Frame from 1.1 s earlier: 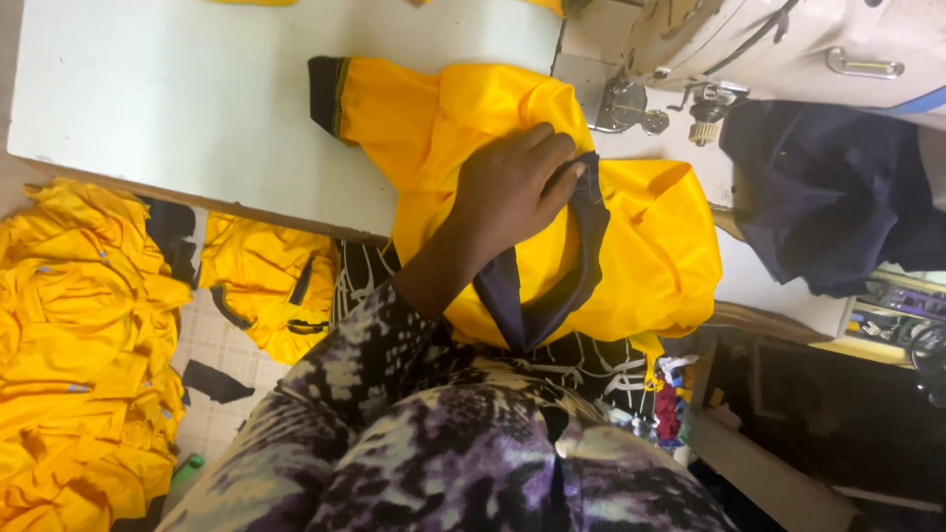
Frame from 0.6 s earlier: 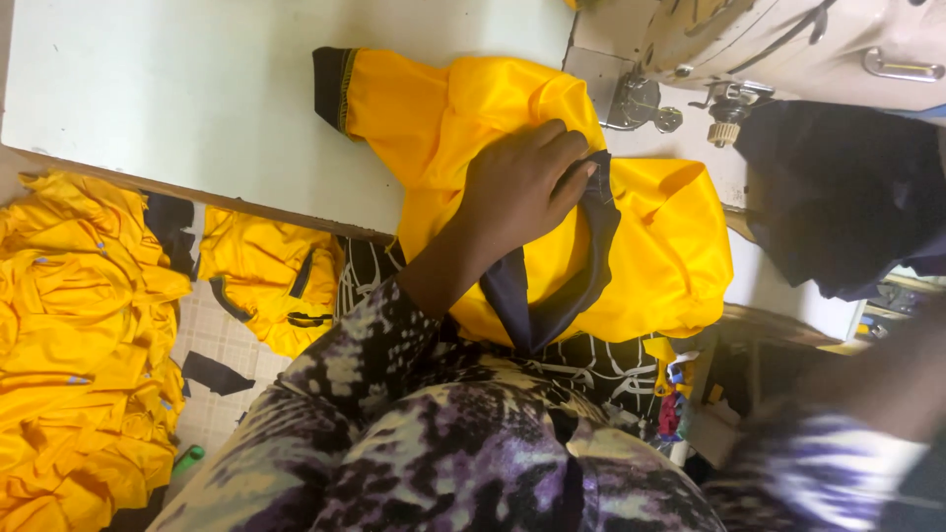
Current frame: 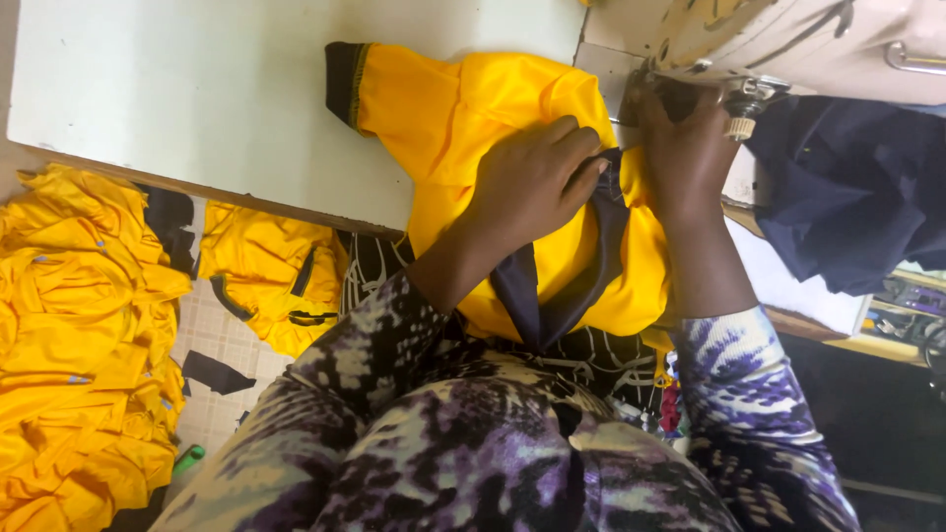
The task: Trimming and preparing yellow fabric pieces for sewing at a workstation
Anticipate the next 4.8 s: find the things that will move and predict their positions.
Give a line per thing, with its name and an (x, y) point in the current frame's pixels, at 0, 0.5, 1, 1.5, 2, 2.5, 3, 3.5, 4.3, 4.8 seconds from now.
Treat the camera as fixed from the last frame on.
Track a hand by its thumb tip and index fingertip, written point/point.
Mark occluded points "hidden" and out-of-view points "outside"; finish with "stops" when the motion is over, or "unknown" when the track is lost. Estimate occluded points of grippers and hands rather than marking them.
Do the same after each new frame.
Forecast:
yellow shirt with navy collar and cuffs: (535, 199) (544, 199) (556, 191) (556, 195) (549, 186) (553, 183) (558, 188) (574, 185) (563, 167) (555, 170)
left hand: (600, 163)/(583, 167) (600, 161)/(584, 164) (607, 237)/(583, 242) (613, 164)/(587, 164) (603, 150)/(584, 146) (608, 148)/(587, 144) (590, 111)/(591, 103) (627, 145)/(615, 103) (620, 139)/(634, 82) (624, 135)/(634, 76)
right hand: (643, 91)/(667, 100) (726, 92)/(742, 106) (608, 258)/(614, 237) (626, 176)/(642, 172) (637, 170)/(633, 163) (637, 172)/(624, 140) (632, 176)/(617, 151) (616, 182)/(619, 150) (654, 108)/(655, 106) (704, 93)/(704, 78)

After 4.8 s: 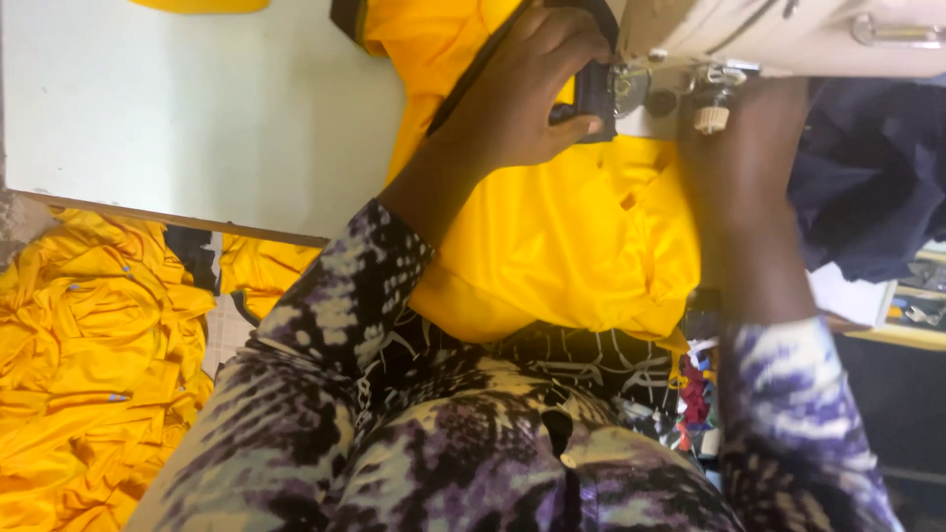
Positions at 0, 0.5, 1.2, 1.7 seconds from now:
left hand: (603, 121)/(603, 58) (597, 116)/(620, 47) (586, 103)/(590, 116) (593, 117)/(591, 135)
right hand: (685, 69)/(682, 52) (592, 171)/(602, 126) (575, 197)/(589, 151) (575, 196)/(590, 146)

